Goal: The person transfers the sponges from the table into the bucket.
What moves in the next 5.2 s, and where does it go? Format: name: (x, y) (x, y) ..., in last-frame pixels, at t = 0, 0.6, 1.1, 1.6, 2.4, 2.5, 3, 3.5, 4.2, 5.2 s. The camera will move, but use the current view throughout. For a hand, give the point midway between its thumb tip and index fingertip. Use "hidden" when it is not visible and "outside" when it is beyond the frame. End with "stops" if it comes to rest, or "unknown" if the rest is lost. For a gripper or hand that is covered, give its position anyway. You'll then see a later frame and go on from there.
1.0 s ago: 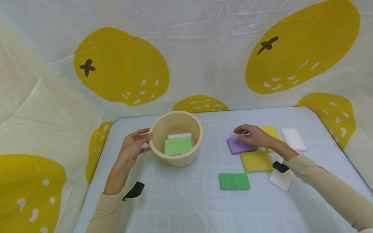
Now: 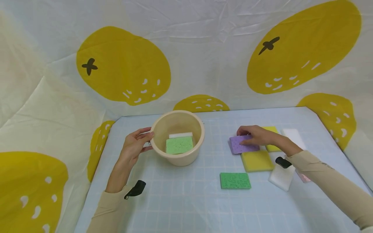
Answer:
purple sponge: (244, 144) (246, 141) (244, 136) (242, 130) (227, 118) (224, 117) (209, 113) (193, 115) (182, 128) (178, 144)
right hand: (240, 141) (245, 137) (245, 132) (244, 127) (231, 112) (229, 111) (214, 105) (197, 109) (183, 122) (176, 140)

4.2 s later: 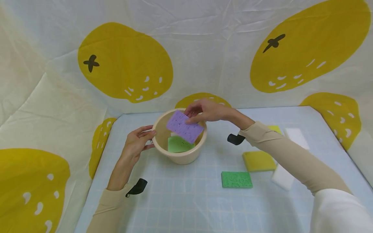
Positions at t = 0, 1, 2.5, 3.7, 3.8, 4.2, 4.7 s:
purple sponge: (185, 127) (180, 143) stops
right hand: (186, 121) (178, 139) (179, 131) (201, 122) (204, 122) (215, 126) (229, 131)

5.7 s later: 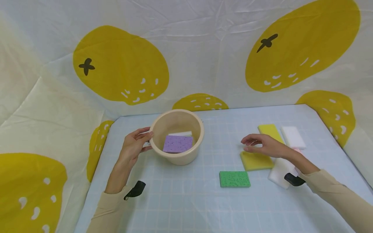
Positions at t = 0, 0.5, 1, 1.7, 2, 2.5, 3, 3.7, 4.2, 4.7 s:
thick yellow sponge: (257, 161) (257, 161) (258, 161) (253, 154) (249, 148) (243, 138) (231, 126) (212, 115) (198, 112) (188, 115)
right hand: (245, 148) (249, 154) (251, 157) (252, 146) (250, 141) (246, 130) (235, 117) (217, 105) (202, 104) (191, 108)

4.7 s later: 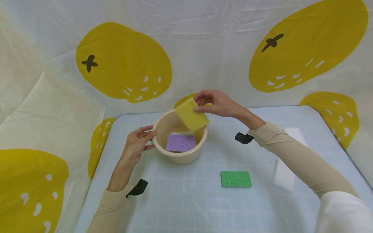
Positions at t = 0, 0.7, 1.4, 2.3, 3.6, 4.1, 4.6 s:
thick yellow sponge: (192, 115) (184, 123) (183, 125) stops
right hand: (194, 107) (179, 118) (175, 123) (182, 118) (215, 116) (223, 122) (228, 132)

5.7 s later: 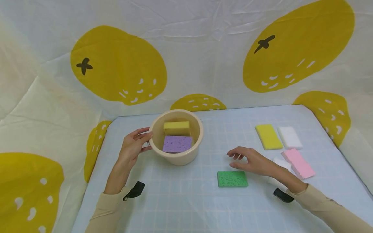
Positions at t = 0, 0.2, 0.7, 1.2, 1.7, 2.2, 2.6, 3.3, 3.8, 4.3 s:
dark green sponge: (233, 179) (233, 179) (232, 178) (233, 180) (234, 180) (232, 172) (230, 166) (224, 153) (219, 139) (207, 131)
right hand: (230, 163) (229, 169) (229, 178) (228, 179) (232, 177) (232, 169) (232, 162) (227, 148) (222, 135) (210, 125)

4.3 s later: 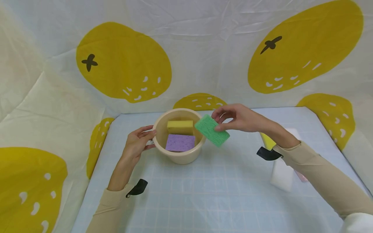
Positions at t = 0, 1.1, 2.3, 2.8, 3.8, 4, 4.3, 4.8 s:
dark green sponge: (212, 131) (186, 125) (180, 141) stops
right hand: (215, 125) (187, 120) (176, 138) (177, 138) (191, 126) (197, 123) (206, 119) (220, 117)

